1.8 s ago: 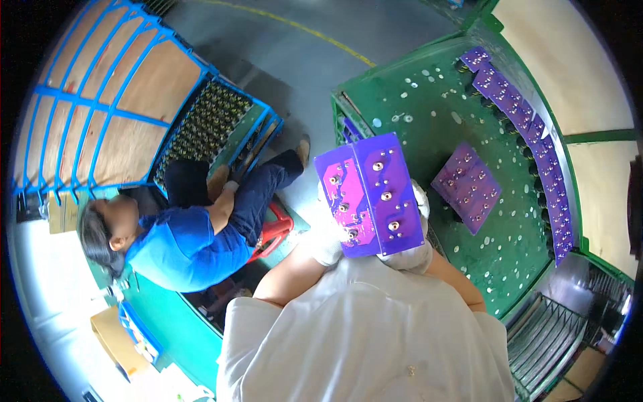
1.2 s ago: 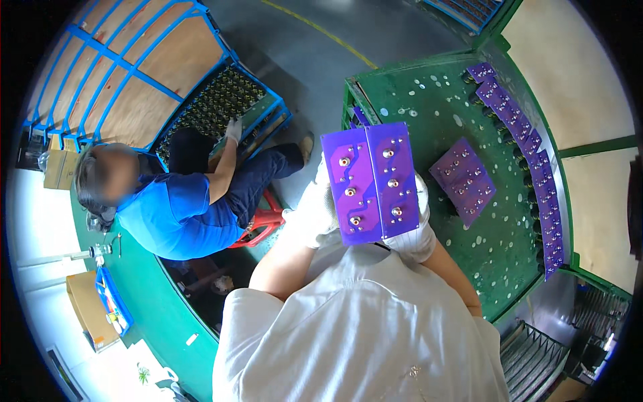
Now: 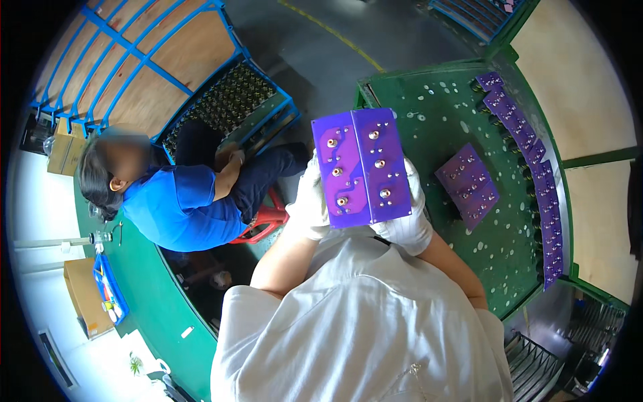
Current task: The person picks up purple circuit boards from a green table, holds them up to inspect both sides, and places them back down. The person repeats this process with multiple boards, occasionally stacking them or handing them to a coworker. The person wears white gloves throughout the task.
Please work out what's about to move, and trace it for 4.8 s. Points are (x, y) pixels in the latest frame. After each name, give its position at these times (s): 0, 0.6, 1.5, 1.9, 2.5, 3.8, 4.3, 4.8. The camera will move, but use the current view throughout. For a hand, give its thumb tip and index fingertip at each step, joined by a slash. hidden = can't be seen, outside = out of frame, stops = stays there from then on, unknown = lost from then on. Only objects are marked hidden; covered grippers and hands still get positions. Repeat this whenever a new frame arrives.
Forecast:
pair of purple circuit boards: (362, 168) (338, 161) (267, 83) (245, 86) (222, 102) hidden hidden hidden
set of three purple circuit boards: (467, 186) (467, 186) (467, 186) (467, 186) (467, 186) (467, 186) (471, 186) (491, 144)
left hand: (337, 164)/(348, 141) (288, 150)/(330, 134) (257, 88)/(263, 80) (254, 76)/(242, 72) (222, 100)/(209, 102) (421, 173)/(434, 145) (436, 199)/(446, 158) (465, 150)/(477, 128)
right hand: (397, 176)/(379, 156) (343, 201)/(374, 148) (367, 107)/(386, 90) (370, 114)/(390, 95) (373, 120)/(394, 102) (462, 255)/(483, 251) (458, 211)/(484, 199) (458, 180)/(487, 164)

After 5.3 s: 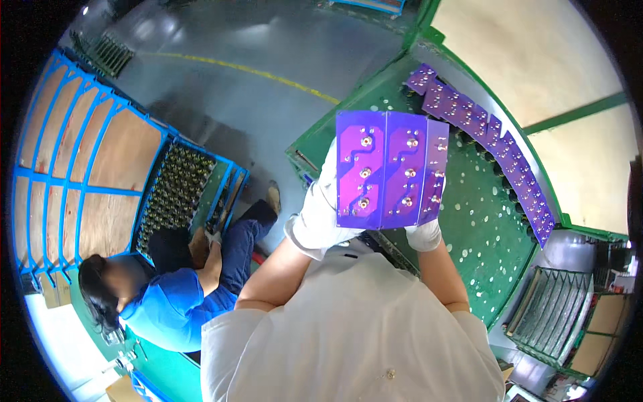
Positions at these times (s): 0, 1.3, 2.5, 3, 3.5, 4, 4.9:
set of three purple circuit boards: (392, 170) (149, 138) (154, 129) (146, 158) (139, 164) (137, 188) (143, 219)
left hand: (365, 190)/(361, 147) (189, 166)/(198, 141) (214, 161)/(200, 139) (207, 169)/(197, 154) (191, 173)/(185, 158) (160, 203)/(162, 186) (150, 245)/(147, 227)
right hand: (402, 201)/(401, 175) (221, 136)/(220, 113) (239, 124)/(225, 126) (214, 161)/(215, 140) (199, 144)/(200, 139) (240, 152)/(241, 129) (287, 149)/(292, 135)

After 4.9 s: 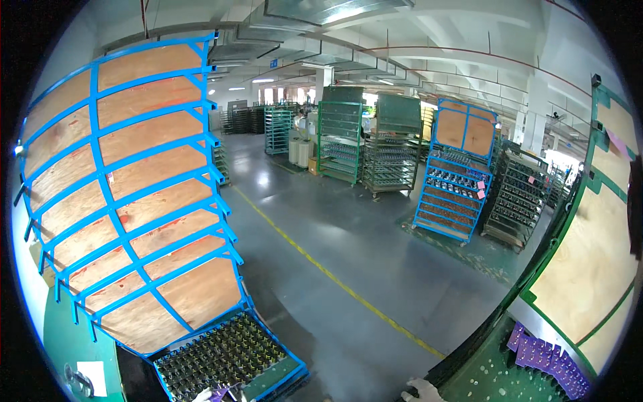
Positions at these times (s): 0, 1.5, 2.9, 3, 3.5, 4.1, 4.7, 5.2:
pair of purple circuit boards: (520, 344) (520, 344) (515, 346) (515, 349) (508, 385) outside outside outside
pair of purple circuit boards: (540, 355) (540, 355) (535, 353) (534, 356) (526, 391) (539, 400) (550, 392) outside
left hand: outside/(211, 390) (483, 392)/(487, 372) (482, 362)/(487, 352) (485, 366)/(492, 355) (484, 389)/(481, 380) outside outside outside
right hand: (404, 394)/(409, 383) outside (510, 366)/(522, 362) (510, 370)/(521, 365) outside outside outside/(550, 384) outside

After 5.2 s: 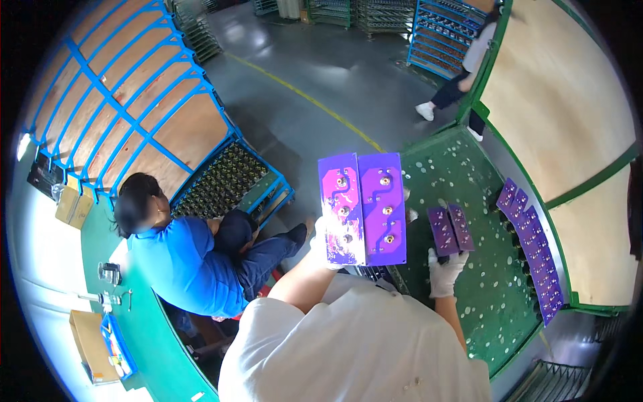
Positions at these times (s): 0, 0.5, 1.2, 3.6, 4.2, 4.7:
pair of purple circuit boards: (362, 209) (322, 198) (260, 148) hidden hidden hidden
pair of purple circuit boards: (450, 229) (449, 235) (444, 213) (406, 172) (397, 153) (370, 147)
left hand: (348, 187)/(387, 178) (303, 176)/(343, 161) (254, 149)/(275, 133) (382, 170)/(406, 183) (377, 134)/(407, 143) (346, 129)/(378, 129)
right hand: (431, 251)/(448, 237) (428, 261)/(458, 247) (420, 231)/(451, 224) (403, 191)/(420, 185) (368, 197)/(387, 168) (348, 201)/(366, 168)

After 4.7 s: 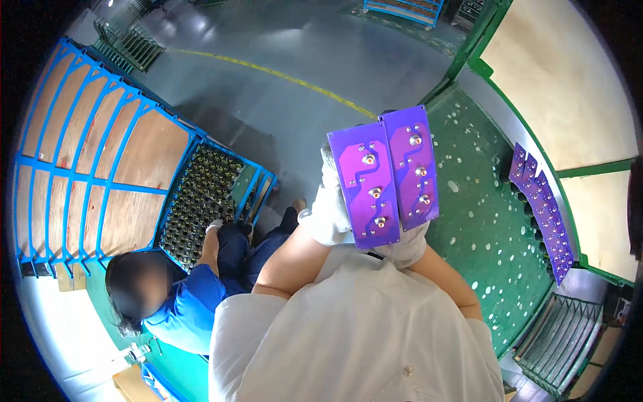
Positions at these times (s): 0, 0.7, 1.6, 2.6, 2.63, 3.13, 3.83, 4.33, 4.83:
pair of purple circuit boards: (384, 177) (341, 164) (244, 170) (220, 187) (221, 191) (221, 224) (214, 212) hidden hidden
left hand: (336, 140)/(383, 135) (280, 144)/(322, 127) (202, 171)/(229, 141) (200, 198)/(209, 179) (202, 201)/(210, 182) (209, 236)/(216, 219) (225, 209)/(215, 206) (248, 101)/(244, 99) (455, 157)/(454, 153)
right hand: (356, 228)/(374, 188) (342, 218)/(344, 188) (289, 224)/(284, 195) (355, 186)/(359, 164) (356, 186)/(359, 164) (357, 188)/(359, 166) (349, 194)/(356, 171) (417, 231)/(440, 222) (514, 252)/(530, 246)

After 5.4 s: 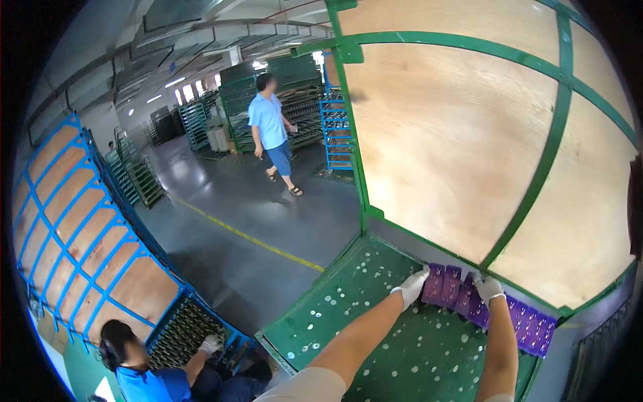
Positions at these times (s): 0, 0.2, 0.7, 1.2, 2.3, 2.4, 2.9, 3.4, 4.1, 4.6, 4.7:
bunch of purple circuit boards: (463, 294) (463, 298) (429, 359) (418, 378) (411, 374) (411, 374) (400, 369) (367, 352) (363, 354) (365, 354) (359, 355)
left hand: (426, 267)/(429, 271) (434, 270)/(435, 274) (403, 345)/(404, 336) (366, 372)/(371, 359) (378, 397)/(369, 368) (379, 396)/(372, 366) (368, 383)/(366, 353) (337, 366)/(322, 342) (339, 368)/(322, 343) (339, 374)/(325, 346) (334, 376)/(320, 347)
right hand: (472, 276)/(481, 272) (464, 283)/(473, 281) (436, 350)/(452, 337) (488, 351)/(495, 337) (469, 395)/(481, 373) outside/(474, 383) (420, 395)/(444, 365) (396, 385)/(422, 356) (385, 401)/(395, 382) (373, 394)/(381, 375) (359, 401)/(367, 382)

